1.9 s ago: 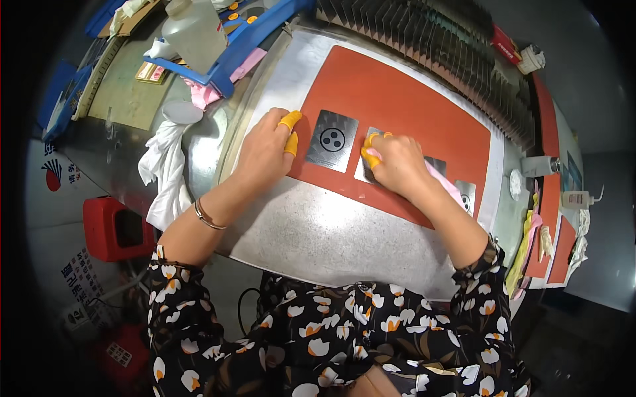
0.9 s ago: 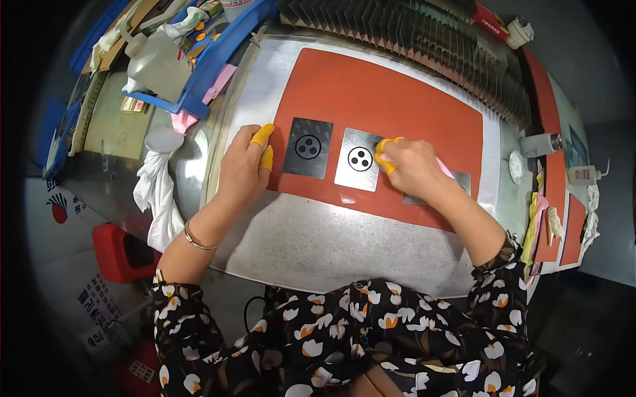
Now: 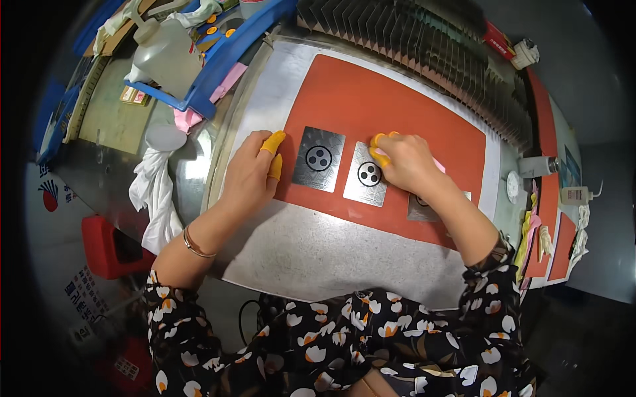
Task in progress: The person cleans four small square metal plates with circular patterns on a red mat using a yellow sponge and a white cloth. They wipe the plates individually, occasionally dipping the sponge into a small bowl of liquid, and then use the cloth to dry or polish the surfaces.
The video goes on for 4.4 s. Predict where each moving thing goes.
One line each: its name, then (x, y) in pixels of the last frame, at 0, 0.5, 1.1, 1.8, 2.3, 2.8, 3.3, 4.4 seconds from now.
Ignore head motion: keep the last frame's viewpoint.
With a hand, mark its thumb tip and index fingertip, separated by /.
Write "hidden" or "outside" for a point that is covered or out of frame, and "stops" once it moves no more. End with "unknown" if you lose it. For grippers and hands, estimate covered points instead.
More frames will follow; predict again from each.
pink cloth polishing pad: (437, 165) (525, 202) (569, 206) (556, 228) (534, 234) (491, 204) (434, 155) (453, 185)
left hand: (272, 159)/(278, 140) (274, 147)/(281, 126) (255, 149)/(265, 129) (246, 150)/(252, 130) (261, 146)/(270, 127) (270, 151)/(276, 133) (275, 155)/(282, 134) (275, 149)/(282, 128)
right hand: (378, 153)/(379, 150) (539, 175)/(537, 173) (557, 169)/(559, 166) (540, 193)/(541, 192) (516, 193)/(517, 192) (479, 201)/(483, 188) (370, 145)/(370, 140) (380, 174)/(380, 170)

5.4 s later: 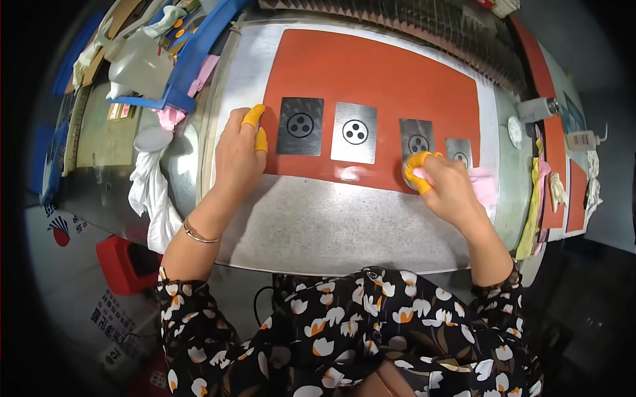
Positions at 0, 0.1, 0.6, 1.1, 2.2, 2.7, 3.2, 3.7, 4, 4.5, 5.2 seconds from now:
pink cloth polishing pad: (479, 185) (471, 189) (449, 159) (438, 156) (422, 120) (569, 189) (578, 145) (555, 170) (541, 184) (539, 180) (413, 170)
left hand: (256, 133)/(259, 113) (257, 133)/(261, 111) (256, 134)/(261, 110) (257, 135)/(261, 113) (256, 129)/(261, 107) (321, 147)/(329, 125) (316, 155)/(321, 131) (330, 171)/(334, 128) (373, 175)/(389, 114) (385, 174)/(402, 120) (259, 115)/(263, 93)
right hand: (416, 175)/(416, 171) (403, 170)/(403, 163) (380, 142)/(382, 140) (358, 131)/(360, 128) (353, 102)/(357, 102) (567, 150)/(562, 149) (557, 109)/(559, 106) (561, 115)/(562, 111) (524, 144)/(524, 144) (519, 139)/(521, 139) (387, 173)/(392, 158)

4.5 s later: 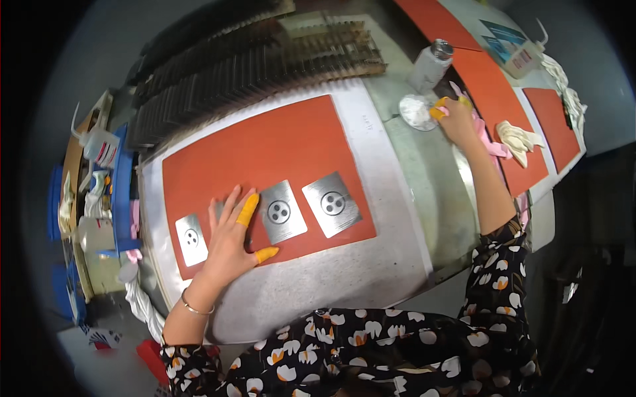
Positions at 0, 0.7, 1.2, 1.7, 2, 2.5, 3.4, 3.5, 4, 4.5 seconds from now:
pink cloth polishing pad: (485, 141) (267, 246) (262, 239) (225, 242) (222, 245) (244, 245) (242, 234) (233, 232) (237, 227) (245, 194)
left hand: (270, 247)/(256, 197) (175, 238)/(169, 221) (182, 242)/(176, 226) stops
right hand: (435, 111)/(439, 109) (253, 255)/(252, 240) (223, 239)/(222, 231) (221, 245)/(220, 241) (217, 247)/(218, 245) (208, 248)/(208, 244) (207, 238)/(207, 234) (202, 239)/(203, 237) (204, 236)/(205, 233) (213, 210)/(215, 204)

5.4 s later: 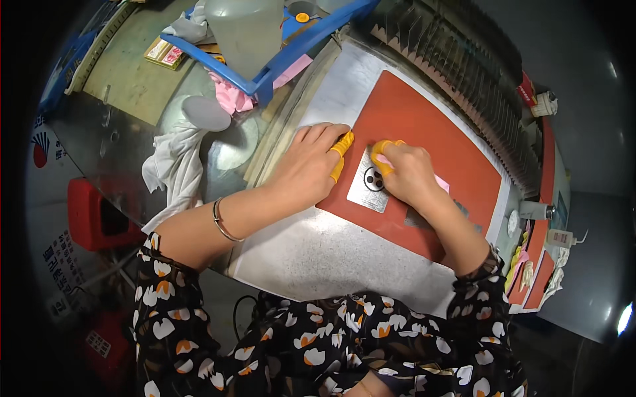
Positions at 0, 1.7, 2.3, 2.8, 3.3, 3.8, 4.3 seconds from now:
pink cloth polishing pad: (440, 184) (476, 199) (448, 189) (451, 180) (455, 199) (452, 186) (447, 210)
right hand: (379, 155)/(379, 153) (418, 176)/(422, 169) (387, 152)/(389, 151) (396, 146)/(396, 139) (400, 168)/(400, 164) (396, 153)/(397, 151) (389, 191)/(391, 187)

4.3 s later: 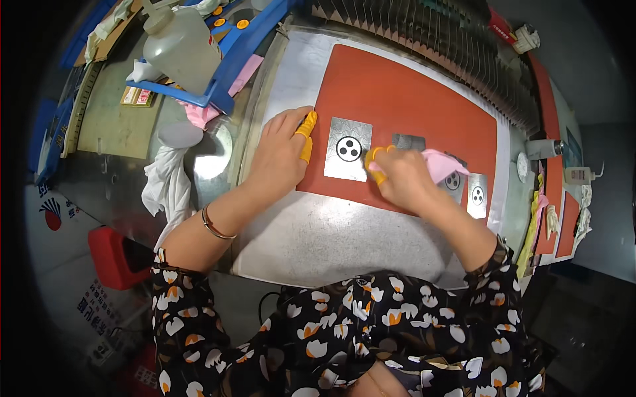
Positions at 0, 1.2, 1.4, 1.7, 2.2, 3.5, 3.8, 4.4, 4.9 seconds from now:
pink cloth polishing pad: (439, 165) (424, 155) (449, 216) (571, 223) (572, 155) (551, 215) (522, 189) (442, 140) (435, 139)
left hand: (298, 146)/(310, 124) (304, 144)/(314, 120) (306, 140)/(316, 117) (295, 134)/(308, 112) (280, 137)/(287, 114) (289, 134)/(304, 110) (289, 144)/(304, 118) (304, 153)/(312, 127) (301, 149)/(310, 123)
right hand: (373, 159)/(374, 155) (339, 143)/(342, 139) (379, 223)/(382, 216) (553, 209)/(552, 205) (561, 150)/(562, 145) (531, 177)/(532, 175) (497, 179)/(498, 170) (370, 130)/(371, 128) (382, 140)/(383, 137)

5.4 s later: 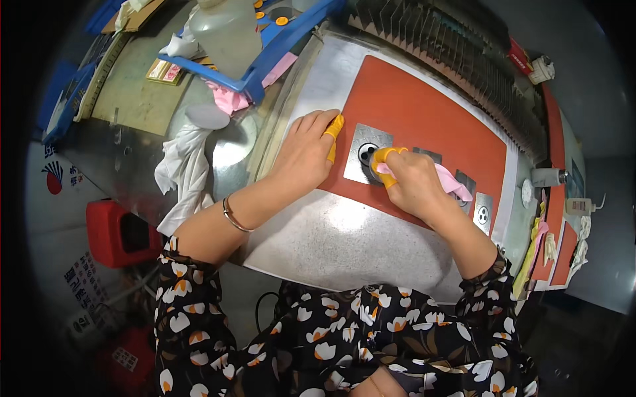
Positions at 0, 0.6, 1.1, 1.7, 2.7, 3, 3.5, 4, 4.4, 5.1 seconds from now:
pink cloth polishing pad: (448, 182) (421, 204) (449, 230) (539, 235) (531, 248) stops
white cloth with round pad: (187, 164) (187, 164) (187, 164) (187, 164) (188, 168) (218, 194) (408, 280) (406, 300) (339, 283) (289, 28)
left hand: (323, 147)/(338, 121) (325, 143)/(335, 121) (327, 146)/(332, 112) (394, 196)/(426, 143) (200, 127)/(185, 109) (234, 166)/(239, 154) (413, 287)/(409, 273) (369, 310)/(394, 265) (212, 218)/(252, 156) (251, 46)/(225, 21)
right hand: (383, 171)/(385, 167) (352, 186)/(348, 177) (404, 261)/(402, 251) (523, 226)/(525, 223) (473, 237)/(494, 220) (455, 264)/(470, 241) (423, 284)/(430, 244) (370, 293)/(350, 280) (246, 231)/(225, 193) outside

